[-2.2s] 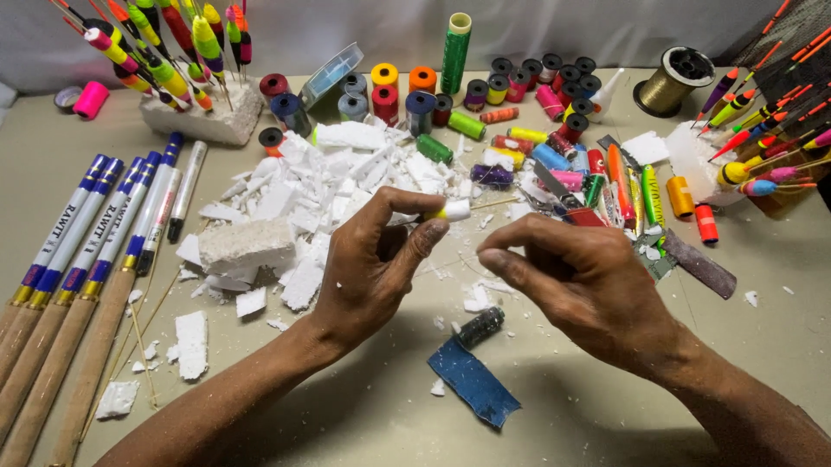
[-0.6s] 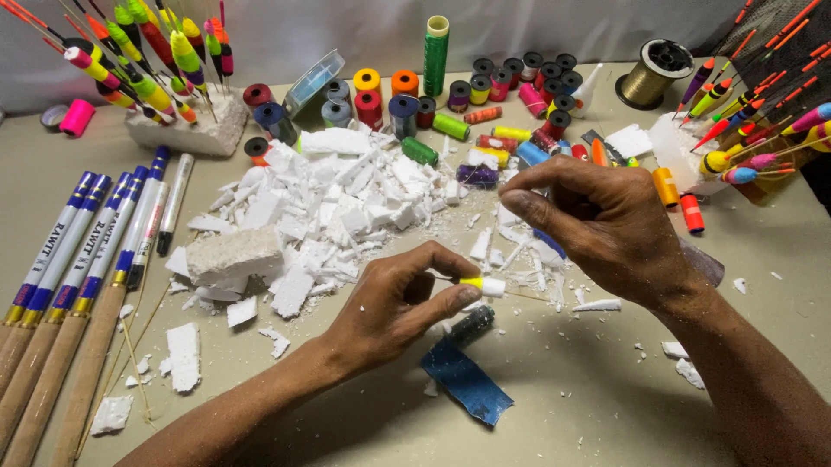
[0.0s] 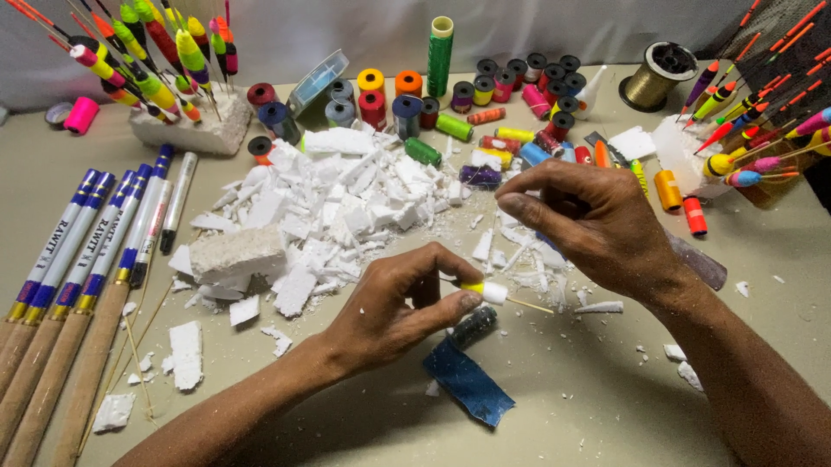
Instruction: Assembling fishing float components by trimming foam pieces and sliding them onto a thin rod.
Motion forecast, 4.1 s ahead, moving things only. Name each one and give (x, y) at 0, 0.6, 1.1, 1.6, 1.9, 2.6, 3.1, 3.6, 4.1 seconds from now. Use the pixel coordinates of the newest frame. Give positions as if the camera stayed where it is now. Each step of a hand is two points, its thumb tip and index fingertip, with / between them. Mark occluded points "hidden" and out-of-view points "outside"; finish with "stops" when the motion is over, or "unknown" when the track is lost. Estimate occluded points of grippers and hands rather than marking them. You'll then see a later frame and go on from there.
yellow and white foam float on thin rod: (490, 292) (438, 221) (436, 219) (457, 242) (463, 251) (481, 278) (485, 284) (487, 284) (488, 290)
left hand: (473, 299)/(476, 286) (420, 239)/(415, 214) (423, 234)/(420, 219) (444, 255)/(446, 240) (451, 262)/(452, 247) (468, 286)/(476, 268) (470, 293)/(475, 274) stops
right hand: (504, 207)/(501, 204) (455, 256)/(438, 256) (449, 310)/(448, 299) (494, 258)/(485, 244) (494, 249)/(487, 234) (491, 243)/(488, 230) (505, 220)/(501, 209) (505, 215)/(503, 209) (509, 201)/(505, 195)

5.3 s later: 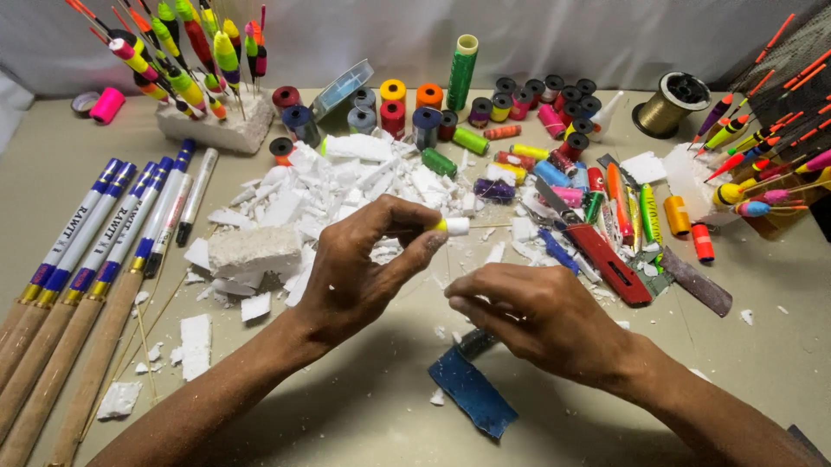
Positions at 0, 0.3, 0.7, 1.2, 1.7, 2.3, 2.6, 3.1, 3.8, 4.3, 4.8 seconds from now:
yellow and white foam float on thin rod: (454, 226) (476, 265) (497, 283) (500, 284) (486, 261) (499, 286) (483, 258) (500, 286) (493, 281) (480, 258) (481, 267)
dark green thread spool: (475, 344) (475, 344) (475, 344) (475, 344) (475, 344) (475, 344) (475, 344) (475, 344) (475, 344) (496, 348) (515, 361)
left hand: (437, 241)/(435, 219) (465, 277)/(467, 260) (480, 293)/(478, 273) (482, 295)/(483, 275) (466, 275)/(466, 251) (479, 297)/(484, 278) (461, 271)/(461, 250) (476, 295)/(483, 279) (472, 292)/(480, 275) (457, 266)/(460, 245) (466, 280)/(471, 256)
right hand: (458, 310)/(451, 297) (510, 278)/(494, 264) (500, 250)/(486, 241) (524, 229)/(517, 212) (479, 276)/(461, 261) (515, 258)/(499, 239) (478, 281)/(469, 277) (509, 257)/(495, 243) (506, 259)/(492, 247) (475, 308)/(456, 294) (510, 265)/(500, 250)

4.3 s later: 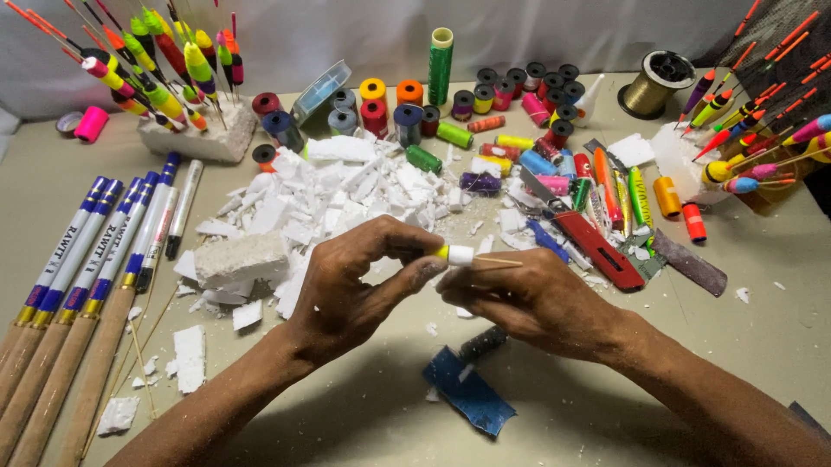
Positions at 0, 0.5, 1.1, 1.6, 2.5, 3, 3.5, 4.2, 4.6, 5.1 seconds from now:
yellow and white foam float on thin rod: (457, 254) (460, 263) (444, 240) (456, 248) (441, 287) (400, 259) (418, 260) (465, 296) (445, 249) (454, 272)
dark green thread spool: (483, 344) (500, 355) (561, 396) (559, 395) (585, 361) (578, 362) stops
left hand: (434, 264)/(436, 243) (445, 278)/(449, 253) (426, 247)/(431, 237) (440, 263)/(447, 240) (424, 275)/(457, 292) (385, 231)/(413, 255) (398, 244)/(434, 256) (452, 290)/(457, 287) (430, 262)/(431, 248) (439, 278)/(446, 268)
right hand: (458, 305)/(439, 292) (488, 259)/(478, 246) (441, 299)/(428, 289) (466, 278)/(458, 267) (475, 244)/(465, 258) (512, 194)/(498, 186) (455, 293)/(431, 261) (486, 240)/(472, 239) (450, 286)/(424, 272) (469, 257)/(459, 246)

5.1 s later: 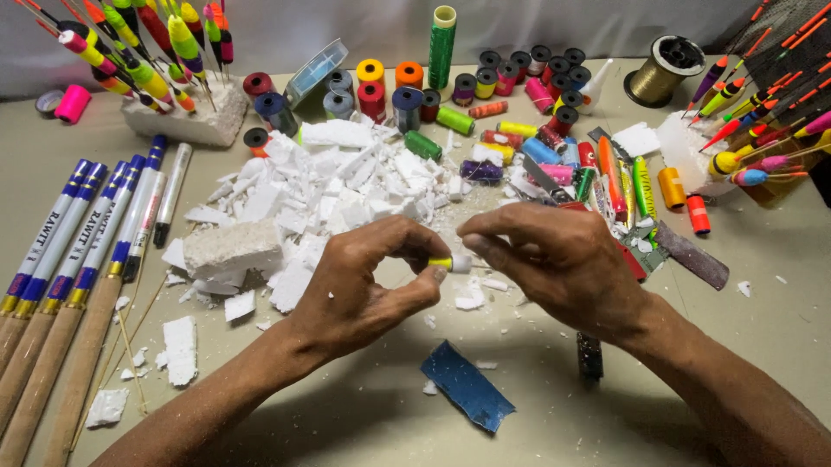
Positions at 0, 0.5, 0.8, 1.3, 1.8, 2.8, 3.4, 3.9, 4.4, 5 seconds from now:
yellow and white foam float on thin rod: (456, 263) (436, 231) (452, 256) (445, 240) (465, 274) (450, 247) (459, 260) (463, 260) (448, 232) (468, 260)
dark green thread spool: (590, 355) (590, 355) (587, 349) (577, 346) (569, 344) (520, 396) (514, 369) (515, 368) (514, 369) (585, 359)
left hand: (440, 270)/(447, 259) (420, 241)/(420, 227) (436, 263)/(441, 254) (428, 248)/(430, 235) (442, 281)/(452, 268) (430, 258)/(434, 242) (441, 270)/(453, 260) (452, 273)/(456, 257) (432, 249)/(434, 228) (450, 275)/(456, 252)
right hand: (472, 248)/(461, 236) (438, 295)/(427, 286) (469, 246)/(459, 237) (439, 292)/(429, 286) (469, 236)/(458, 230) (449, 267)/(445, 274) (467, 251)/(458, 239) (467, 246)/(458, 236) (442, 287)/(430, 283) (470, 238)/(458, 239)

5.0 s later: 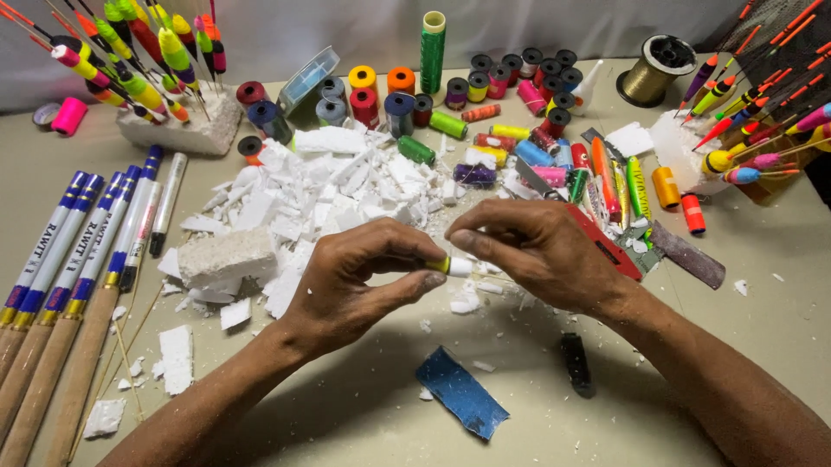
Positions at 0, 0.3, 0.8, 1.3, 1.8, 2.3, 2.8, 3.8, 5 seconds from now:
yellow and white foam float on thin rod: (457, 266) (434, 231) (458, 268) (439, 241) (454, 260) (450, 261) (438, 240) (436, 242) (456, 273)
dark green thread spool: (575, 363) (560, 371) (561, 343) (558, 364) (555, 341) (546, 354) (536, 415) (530, 421) (547, 397)
left hand: (440, 281)/(445, 257) (421, 251)/(418, 229) (441, 282)/(446, 259) (427, 258)/(426, 238) (434, 275)/(437, 252) (431, 285)/(442, 262) (423, 264)/(423, 247) (418, 260)/(423, 246) (433, 284)/(445, 272)
right hand: (460, 243)/(449, 245) (434, 292)/(426, 289) (466, 237)/(453, 234) (442, 293)/(435, 283) (460, 267)/(436, 256) (462, 257)/(456, 249) (438, 298)/(425, 289) (440, 302)/(429, 299) (460, 250)/(449, 239)

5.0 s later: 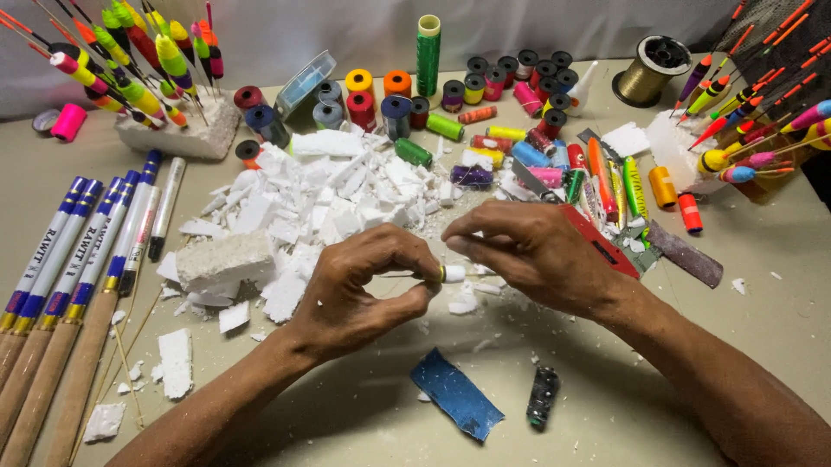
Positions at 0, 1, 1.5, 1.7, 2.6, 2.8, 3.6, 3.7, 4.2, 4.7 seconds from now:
yellow and white foam float on thin rod: (451, 274) (450, 274) (428, 243) (432, 257) (435, 260) (452, 268) (460, 279) (459, 276) (436, 239) (462, 272)
dark green thread spool: (541, 397) (586, 413) (628, 409) (637, 401) (654, 415) (657, 426) (657, 426) (657, 426) (657, 426) (656, 415)
left hand: (429, 286)/(440, 273) (431, 287)/(439, 274) (414, 258)/(413, 244) (420, 269)/(424, 257) (431, 268)/(433, 255) (438, 280)/(446, 262) (446, 290)/(453, 273) (441, 286)/(447, 273) (422, 254)/(420, 237) (447, 286)/(451, 269)
right hand: (455, 251)/(444, 240) (456, 255)/(444, 241) (433, 304)/(420, 295) (448, 280)/(439, 266) (452, 272)/(440, 258) (466, 250)/(451, 239) (455, 253)/(446, 248) (457, 250)/(448, 249) (440, 288)/(433, 277) (471, 245)/(459, 236)

